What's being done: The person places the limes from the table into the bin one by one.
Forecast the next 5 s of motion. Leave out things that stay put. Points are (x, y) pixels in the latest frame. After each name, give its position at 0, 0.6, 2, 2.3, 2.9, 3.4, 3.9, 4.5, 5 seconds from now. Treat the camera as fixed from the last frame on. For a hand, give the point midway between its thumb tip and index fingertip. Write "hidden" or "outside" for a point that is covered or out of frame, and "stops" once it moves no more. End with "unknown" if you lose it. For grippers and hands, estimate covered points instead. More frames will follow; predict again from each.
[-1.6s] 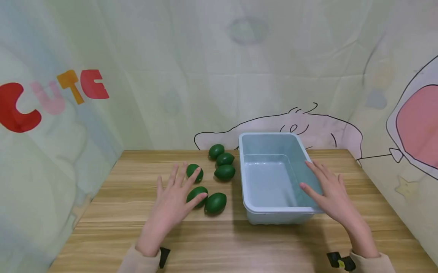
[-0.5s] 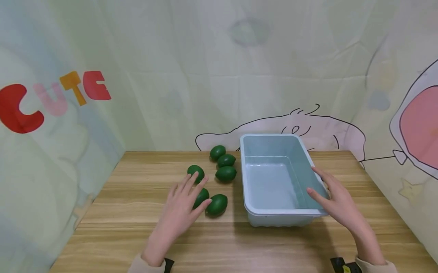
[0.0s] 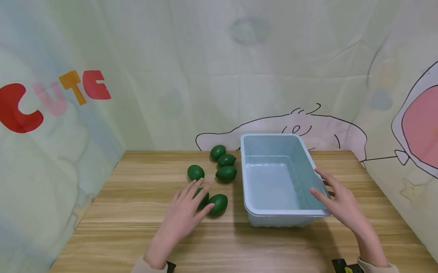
left hand: (205, 193) (211, 198) (216, 203) (217, 203) (216, 203) (215, 205) (216, 205) (217, 204) (219, 198)
right hand: (303, 177) (307, 178) (312, 182) stops

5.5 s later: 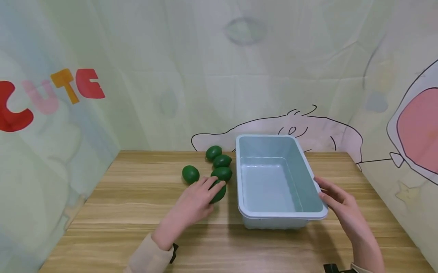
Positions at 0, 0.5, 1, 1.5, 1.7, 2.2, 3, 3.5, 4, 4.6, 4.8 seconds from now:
green lime: (216, 192) (219, 186) (224, 182) (234, 177) (237, 176) (244, 173) (257, 170) (265, 172) (268, 177) (271, 184) (272, 184)
left hand: (211, 192) (214, 186) (218, 183) (228, 177) (230, 175) (237, 172) (248, 170) (256, 172) (259, 177) (262, 185) (262, 185)

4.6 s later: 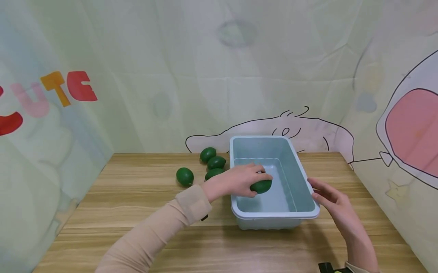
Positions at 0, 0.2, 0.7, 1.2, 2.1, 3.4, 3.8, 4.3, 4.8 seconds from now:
green lime: (260, 184) (261, 183) (247, 169) stops
left hand: (256, 186) (256, 186) (256, 181) (253, 178) (245, 174) (223, 180) (217, 182) (209, 187) (201, 190)

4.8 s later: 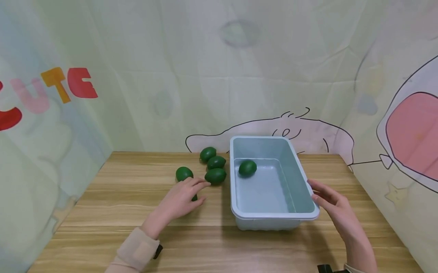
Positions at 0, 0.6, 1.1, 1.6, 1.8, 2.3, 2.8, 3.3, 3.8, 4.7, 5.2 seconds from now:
green lime: (190, 197) (190, 197) (190, 197) (189, 200) (189, 200) (189, 201) (189, 200) (191, 199) (192, 194) (199, 189) (201, 184)
left hand: (200, 190) (193, 192) (190, 195) (189, 198) (189, 199) (189, 199) (189, 199) (191, 198) (192, 193) (199, 187) (202, 182)

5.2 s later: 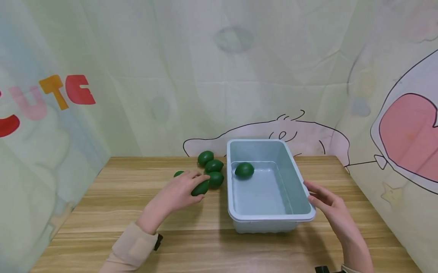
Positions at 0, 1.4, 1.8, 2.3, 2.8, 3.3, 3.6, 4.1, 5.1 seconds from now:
green lime: (198, 187) (214, 178) (219, 172) (230, 164) (245, 163) (252, 165) (255, 167) (260, 175) (257, 191)
left hand: (199, 186) (212, 177) (217, 171) (228, 165) (239, 164) (247, 167) (251, 170) (254, 179) (251, 195)

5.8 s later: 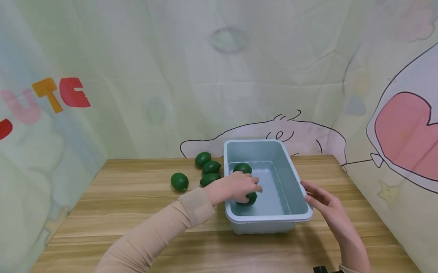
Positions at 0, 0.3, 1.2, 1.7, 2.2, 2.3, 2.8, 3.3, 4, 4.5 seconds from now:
left hand: (246, 195) (247, 193) (248, 186) (247, 185) (237, 180) (235, 180) (220, 179) (213, 177) stops

